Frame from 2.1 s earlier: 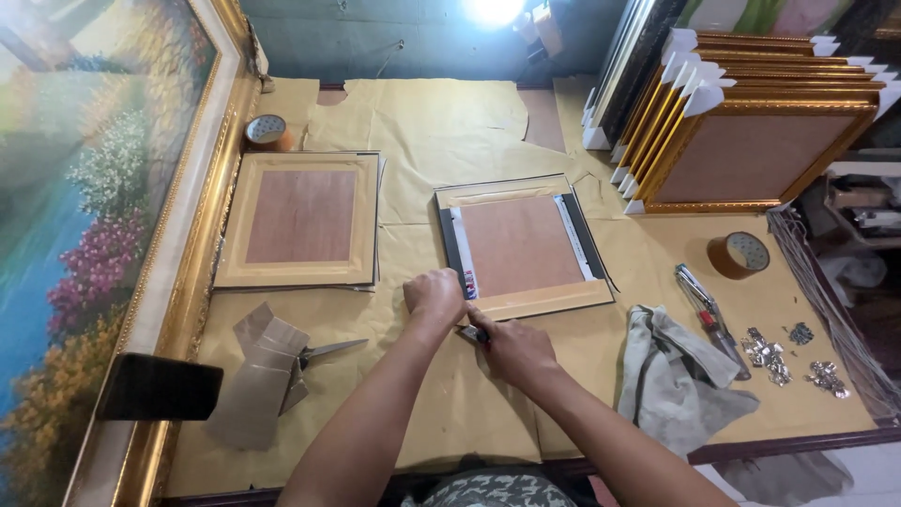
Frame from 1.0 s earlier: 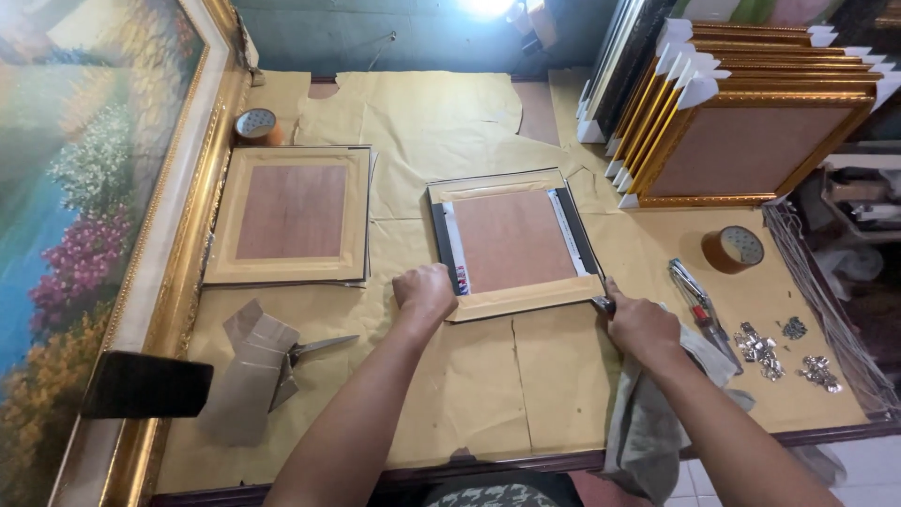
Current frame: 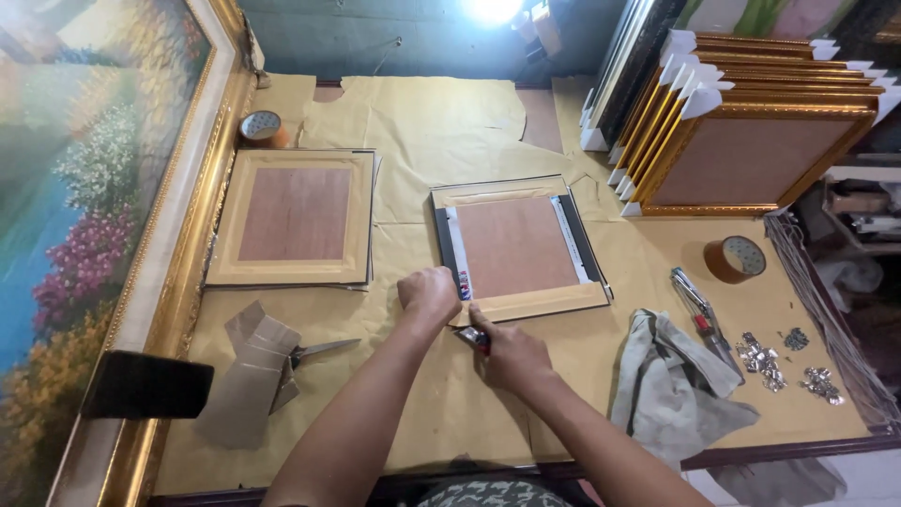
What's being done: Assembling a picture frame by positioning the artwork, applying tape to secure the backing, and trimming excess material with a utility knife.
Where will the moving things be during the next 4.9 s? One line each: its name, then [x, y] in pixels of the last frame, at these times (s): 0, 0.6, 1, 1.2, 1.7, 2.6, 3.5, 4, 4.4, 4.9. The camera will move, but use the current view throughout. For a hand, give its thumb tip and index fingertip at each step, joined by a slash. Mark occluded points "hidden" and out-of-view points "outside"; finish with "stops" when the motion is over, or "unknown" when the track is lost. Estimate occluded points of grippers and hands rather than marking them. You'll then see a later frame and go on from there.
red utility knife: [476, 338] [462, 344] [483, 344] [468, 342] [461, 332] [461, 332] [465, 369] [488, 326] [519, 334] [612, 292]
left hand: [444, 291]/[441, 294] [434, 297]/[448, 294] [440, 301]/[451, 290] [441, 302]/[449, 290] [439, 304]/[448, 288] [440, 302]/[448, 290] [439, 298]/[446, 293] [428, 315]/[433, 295] [419, 362]/[421, 332] [519, 321]/[468, 304]
right hand: [480, 350]/[471, 308] [472, 355]/[455, 316] [469, 326]/[473, 335] [450, 335]/[469, 339] [450, 329]/[468, 335] [456, 335]/[470, 341] [456, 364]/[475, 370] [479, 327]/[493, 336] [497, 328]/[509, 333] [596, 284]/[603, 294]

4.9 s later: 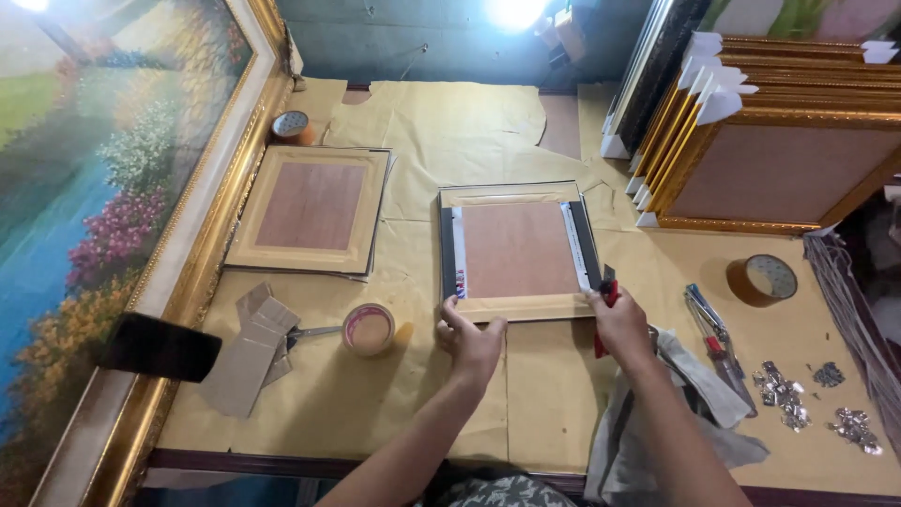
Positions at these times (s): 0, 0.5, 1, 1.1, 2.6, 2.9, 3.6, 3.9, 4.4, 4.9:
red utility knife: [605, 303] [610, 244] [617, 281] [609, 300] [592, 289] [598, 296] stops
tan tape roll with pink core: [369, 330] [369, 330] [369, 330] [369, 330] [415, 291] hidden hidden hidden hidden hidden
left hand: [504, 324]/[457, 303] [490, 307]/[447, 296] [483, 274]/[445, 271] [479, 266]/[440, 257] [442, 284]/[421, 274] [458, 299]/[427, 280] [454, 303]/[431, 281] stops
right hand: [588, 292]/[598, 305] [595, 249]/[603, 252] [601, 284]/[605, 283] [595, 307]/[600, 309] [566, 290]/[571, 292] [572, 300]/[580, 300] [572, 301]/[582, 301] [571, 304]/[580, 302] stops

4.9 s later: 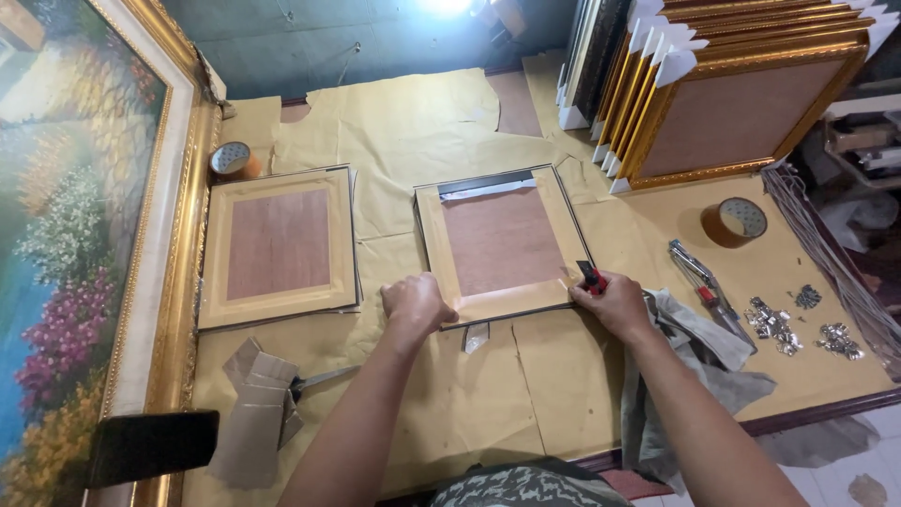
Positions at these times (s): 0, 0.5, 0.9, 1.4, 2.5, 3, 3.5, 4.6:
red utility knife: [593, 279] [598, 271] [549, 291] [640, 312] [536, 321] [515, 321] [490, 331] [550, 332]
grey cloth: [686, 373] [686, 373] [686, 373] [686, 386] [631, 355] [622, 347] [601, 352] [644, 378]
left hand: [455, 320]/[429, 298] [454, 319]/[430, 297] [451, 321]/[429, 295] [445, 323]/[428, 299] [450, 323]/[426, 298] [451, 324]/[427, 297] [440, 322]/[429, 303] [435, 323]/[429, 305]
right hand: [568, 292]/[578, 286] [567, 291]/[591, 286] [524, 308]/[544, 300] [630, 325]/[650, 295] [540, 330]/[538, 295] [522, 331]/[516, 292] [499, 339]/[492, 302] [565, 346]/[550, 299]

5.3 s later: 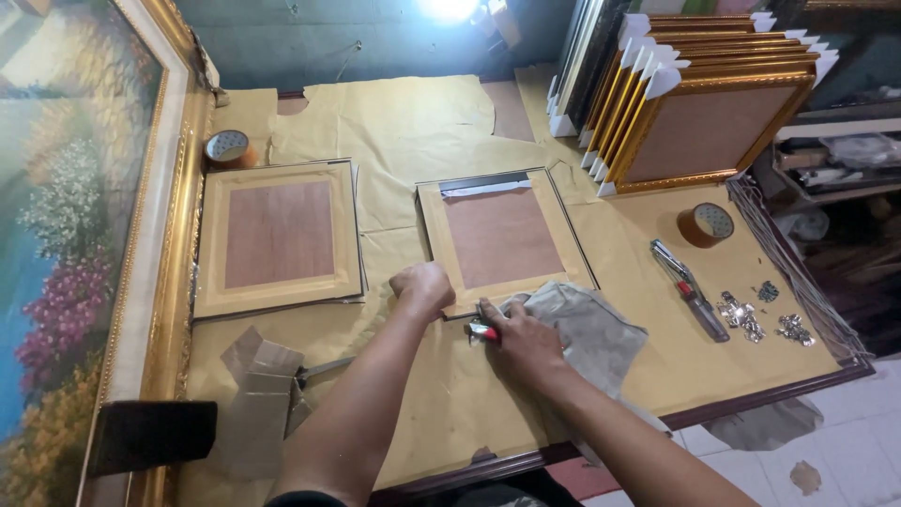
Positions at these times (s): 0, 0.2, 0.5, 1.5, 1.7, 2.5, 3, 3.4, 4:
red utility knife: [484, 331] [464, 314] [517, 311] [572, 297] [566, 283] [570, 290] [575, 290] [564, 255] [564, 255]
grey cloth: [588, 345] [574, 332] [607, 355] [626, 374] [621, 371] [629, 371] [631, 369] [618, 351] [621, 339]
right hand: [491, 341]/[481, 304] [469, 322]/[465, 297] [533, 311]/[519, 286] [588, 309]/[570, 276] [578, 290]/[565, 267] [587, 298]/[570, 269] [586, 298]/[569, 275] [578, 261]/[559, 248] [573, 257]/[558, 248]

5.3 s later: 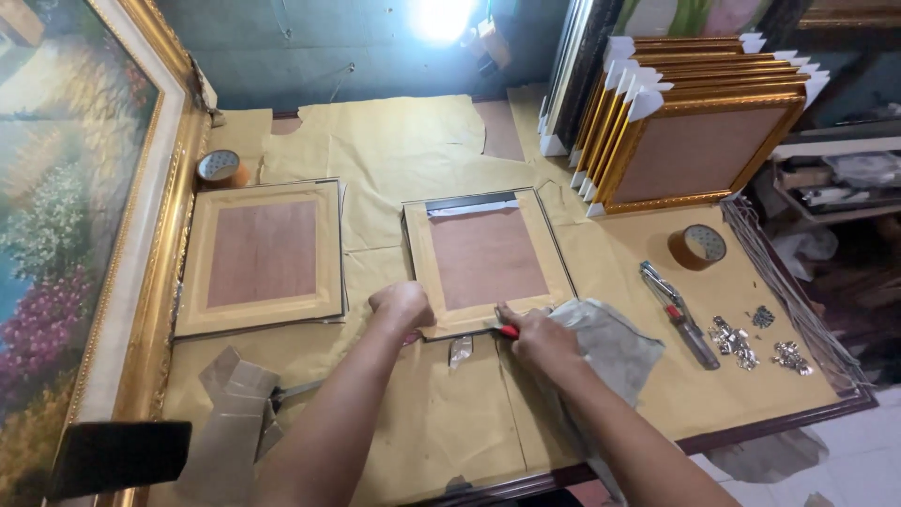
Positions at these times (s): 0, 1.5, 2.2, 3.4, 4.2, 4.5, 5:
red utility knife: [505, 330] [520, 317] [487, 322] [451, 348] [477, 341] [479, 337] [583, 319]
tan tape roll with pink core: [411, 334] hidden hidden hidden hidden hidden [349, 346]
grey cloth: [608, 363] [619, 379] [635, 377] stops
left hand: [426, 329]/[415, 312] [425, 335]/[416, 312] [428, 336]/[415, 310] [435, 331]/[414, 301] [414, 310]/[415, 313] [429, 343]/[413, 325] [426, 377]/[427, 352]
right hand: [523, 335]/[500, 307] [536, 330]/[523, 300] [472, 323]/[478, 332] [428, 343]/[445, 373] [465, 347]/[481, 342] [473, 349]/[488, 346] [571, 302]/[575, 315]

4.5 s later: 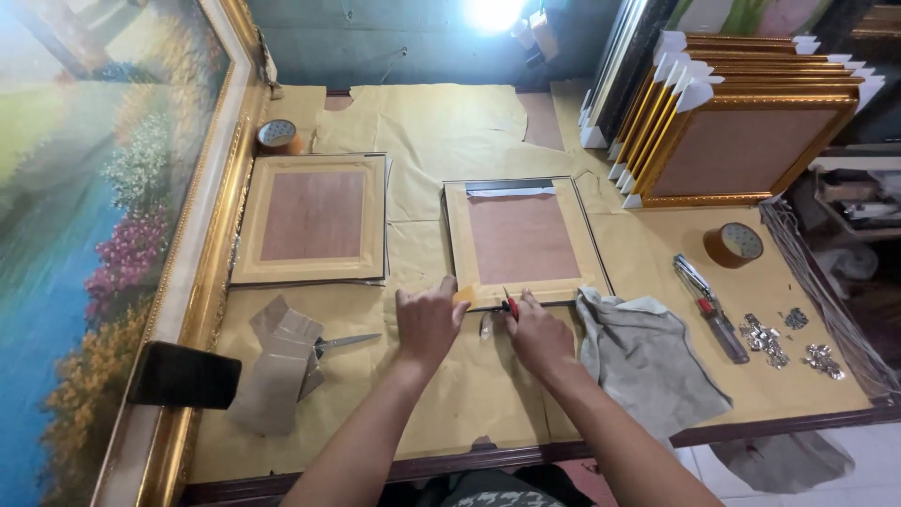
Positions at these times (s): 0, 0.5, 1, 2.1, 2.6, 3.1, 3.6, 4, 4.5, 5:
black picture frame with taped backing: [525, 241] [524, 241] [523, 239] [553, 194] [538, 215] [524, 238] [522, 245] stops
red utility knife: [511, 307] [612, 301] [623, 283] [660, 224] [648, 221] [623, 237] [653, 249] [557, 298] [554, 300] [593, 268]
tan tape roll with pink core: hidden [387, 307] [387, 307] [387, 307] [387, 307] [387, 307] [391, 303] [441, 322] [478, 318] [444, 298]
left hand: [465, 306]/[451, 289] [461, 335]/[466, 311] [483, 278]/[445, 275] [646, 108]/[641, 111] [475, 226]/[471, 245] [482, 248]/[451, 258] [415, 321]/[404, 294] [466, 327]/[458, 325] [495, 321]/[498, 306] [471, 277]/[448, 279]
right hand: [506, 316]/[519, 318] [602, 283]/[604, 298] [605, 268]/[602, 279] [616, 217]/[627, 206] [618, 221]/[621, 244] [594, 246]/[601, 253] [629, 249]/[631, 242] [526, 301]/[529, 302] [524, 309]/[531, 316] [567, 275]/[569, 278]

